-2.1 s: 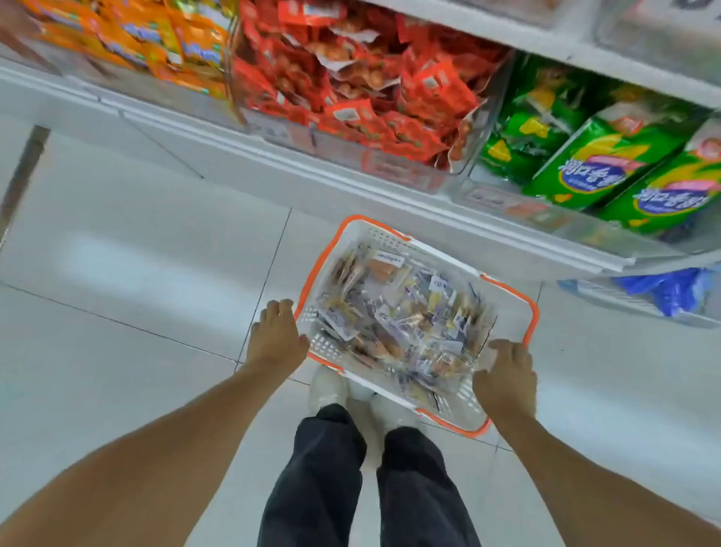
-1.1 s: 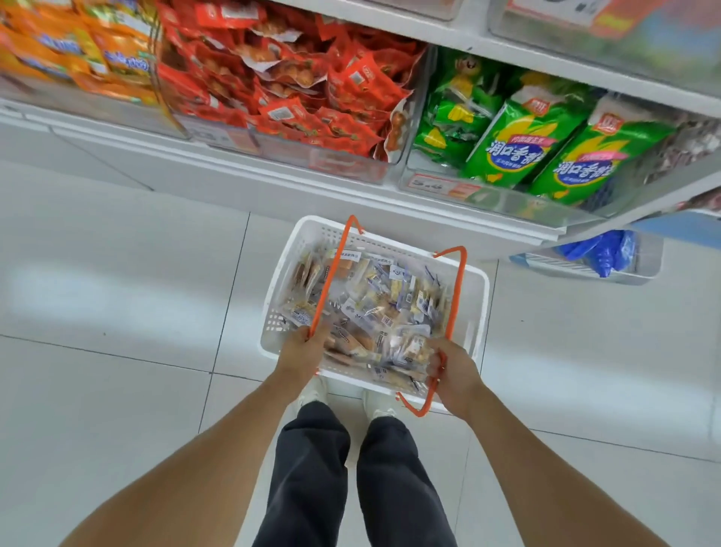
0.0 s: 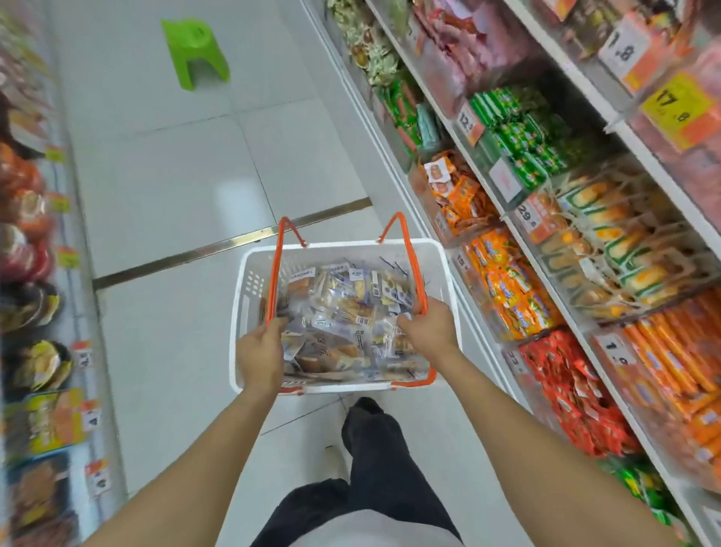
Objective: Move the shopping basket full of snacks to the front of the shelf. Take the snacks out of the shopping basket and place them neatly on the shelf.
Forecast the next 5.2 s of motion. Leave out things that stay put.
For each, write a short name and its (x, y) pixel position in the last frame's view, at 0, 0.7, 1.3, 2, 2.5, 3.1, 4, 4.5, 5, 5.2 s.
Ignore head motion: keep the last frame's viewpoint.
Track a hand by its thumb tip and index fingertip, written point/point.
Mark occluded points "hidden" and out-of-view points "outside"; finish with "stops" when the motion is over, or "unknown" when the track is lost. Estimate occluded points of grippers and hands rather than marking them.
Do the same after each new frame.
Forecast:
white shopping basket with orange handles: (344, 316) (206, 66) outside outside outside outside (259, 4) (254, 11) stops
left hand: (282, 322)/(290, 347) (149, 60)/(160, 65) outside outside outside outside outside outside (263, 25)/(272, 28) (263, 17)/(268, 21)
right hand: (398, 316)/(419, 319) (256, 62)/(266, 54) outside outside outside outside (263, 19)/(256, 16) (274, 22)/(276, 26) (276, 35)/(273, 39) (273, 28)/(272, 30)

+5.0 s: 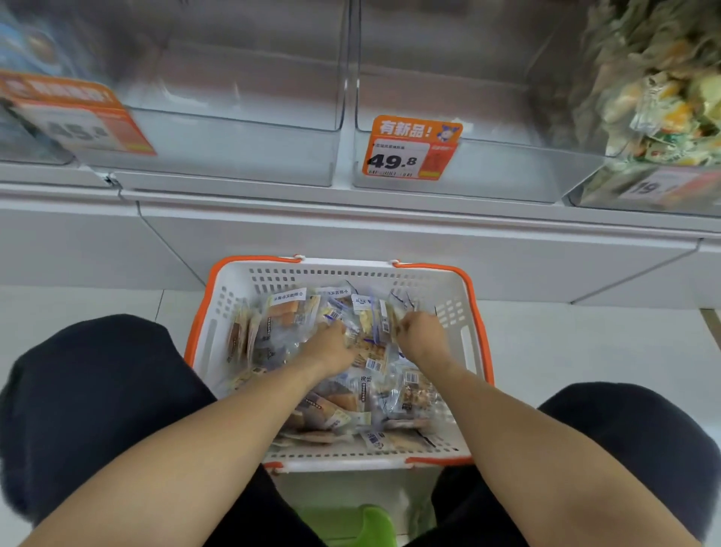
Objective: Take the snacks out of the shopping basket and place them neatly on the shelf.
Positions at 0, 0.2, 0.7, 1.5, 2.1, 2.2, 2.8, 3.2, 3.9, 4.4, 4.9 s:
blue-edged fish fillet packet: (363, 333) (363, 328) (368, 278) (355, 237) (300, 122) (291, 100) (176, 58) (154, 64) (164, 68) stops
left hand: (357, 348)/(345, 326) (354, 340)/(343, 330) (348, 274)/(336, 275) (297, 175)/(305, 184) (289, 181)/(294, 147) (271, 151)/(266, 117) (103, 102)/(108, 89) (116, 114)/(108, 101) (121, 123)/(100, 39) (303, 404)/(295, 380) (275, 351)/(285, 355)
right hand: (406, 326)/(404, 338) (402, 325)/(406, 333) (410, 256)/(413, 254) (379, 240)/(379, 191) (350, 194)/(366, 160) (317, 167)/(335, 129) (176, 91)/(188, 89) (158, 92)/(181, 82) (245, 154)/(233, 150) (303, 399)/(297, 364) (287, 371)/(296, 346)

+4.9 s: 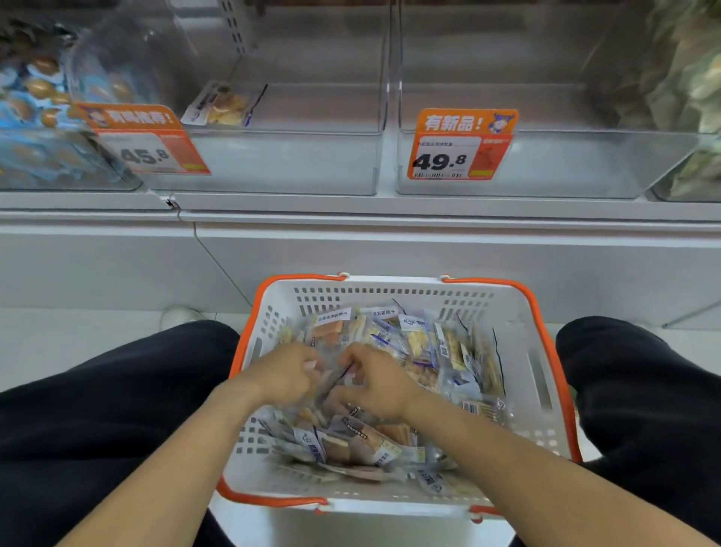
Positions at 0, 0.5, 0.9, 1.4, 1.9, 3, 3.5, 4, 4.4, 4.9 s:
blue-edged fish fillet packet: (335, 381) (325, 268) (304, 191) (247, 84) (212, 97) (220, 98) stops
clear packet of brown squid snack: (329, 330) (329, 330) (329, 330) (329, 330) (329, 330) (329, 330) (329, 330) (366, 299) (392, 281) (458, 147)
left hand: (319, 371)/(328, 376) (313, 273)/(316, 267) (246, 171)/(260, 158) (160, 142)/(165, 117) (159, 146)/(159, 128) (330, 289)/(330, 286) (329, 370)/(336, 344) (395, 335)/(399, 328) (378, 265)/(371, 260) (420, 183)/(395, 176)
right hand: (331, 394)/(340, 367) (347, 276)/(359, 264) (325, 237)/(340, 208) (253, 91)/(265, 87) (222, 135)/(239, 115) (357, 297)/(348, 283) (362, 360)/(358, 341) (363, 298)/(360, 300) (412, 258)/(411, 246) (488, 178)/(511, 130)

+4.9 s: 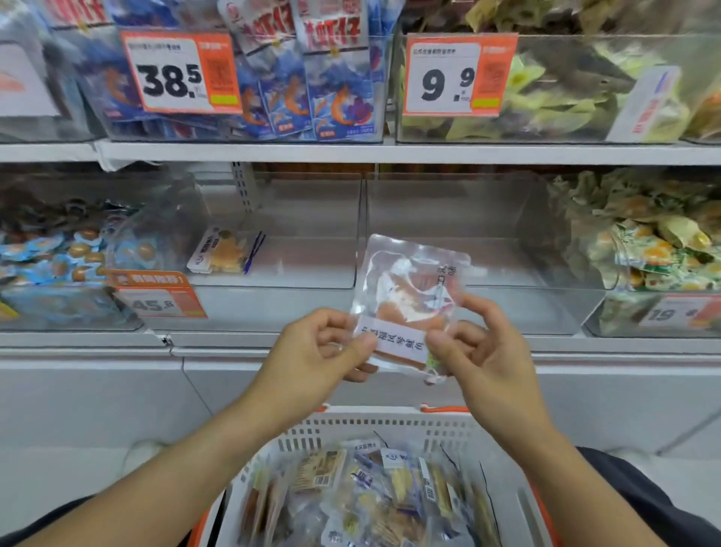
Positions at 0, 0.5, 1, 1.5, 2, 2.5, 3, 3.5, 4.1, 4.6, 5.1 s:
clear packet of brown squid snack: (408, 307) (463, 235) (394, 257) stops
blue-edged fish fillet packet: hidden hidden hidden hidden (359, 464) (351, 514) (360, 508) (335, 406) (310, 308) (241, 249) (222, 247)
left hand: (377, 338)/(361, 327) (382, 313)/(378, 246) (376, 312)/(385, 263) (377, 316)/(387, 264) (376, 301)/(362, 259) (339, 536)/(329, 521) (344, 512)/(344, 520) (315, 386)/(314, 386) (293, 300)/(296, 307) (187, 301)/(176, 275) (184, 297)/(166, 280)
right hand: (430, 334)/(445, 295) (483, 238)/(491, 235) (412, 278)/(422, 269) (405, 270)/(414, 249) (474, 224)/(477, 241) outside/(369, 517) outside/(368, 496) (317, 459)/(358, 391) (306, 351)/(330, 285) (242, 275)/(251, 258) (211, 259)/(235, 262)

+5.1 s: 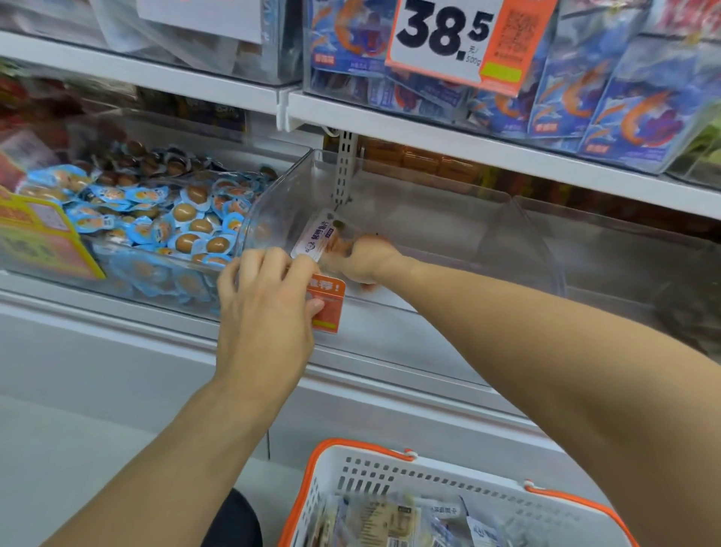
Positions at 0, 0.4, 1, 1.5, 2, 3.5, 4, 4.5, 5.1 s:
clear packet of brown squid snack: hidden hidden hidden hidden outside outside (612, 305) (539, 294) (539, 297)
left hand: (313, 306)/(303, 282) (312, 308)/(305, 282) (310, 307)/(303, 279) (390, 509)/(384, 489) outside (645, 378)/(608, 317) (584, 378)/(534, 288) (564, 375)/(519, 293) (564, 373)/(525, 290)
right hand: (322, 257)/(341, 264) (319, 272)/(341, 251) (358, 251)/(373, 231) outside/(453, 538) outside outside (611, 305)/(624, 298) (535, 321)/(542, 292) (582, 310)/(589, 285)

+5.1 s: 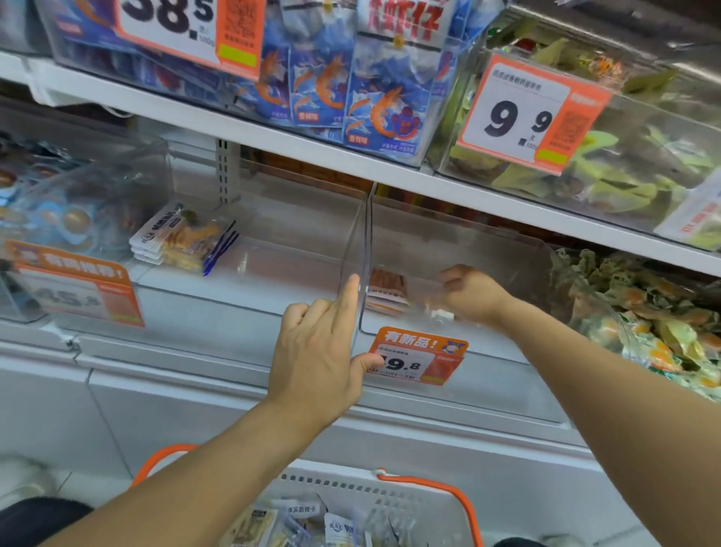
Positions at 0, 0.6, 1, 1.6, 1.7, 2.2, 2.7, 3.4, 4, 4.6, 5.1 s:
clear packet of golden squid snack: hidden hidden outside outside outside (390, 510) (573, 400) (395, 287) stops
left hand: (380, 359)/(343, 280) outside/(311, 541) outside (326, 531)/(303, 502) (327, 546)/(318, 541) (345, 497)/(345, 512) (401, 341)/(388, 283) (384, 356)/(363, 278) (382, 353)/(363, 279) (361, 401)/(369, 380) outside
right hand: (424, 301)/(438, 279) outside outside outside outside (399, 534)/(404, 514) (529, 436)/(526, 398) (395, 305)/(409, 288) (381, 315)/(407, 298) (472, 419)/(471, 426) outside

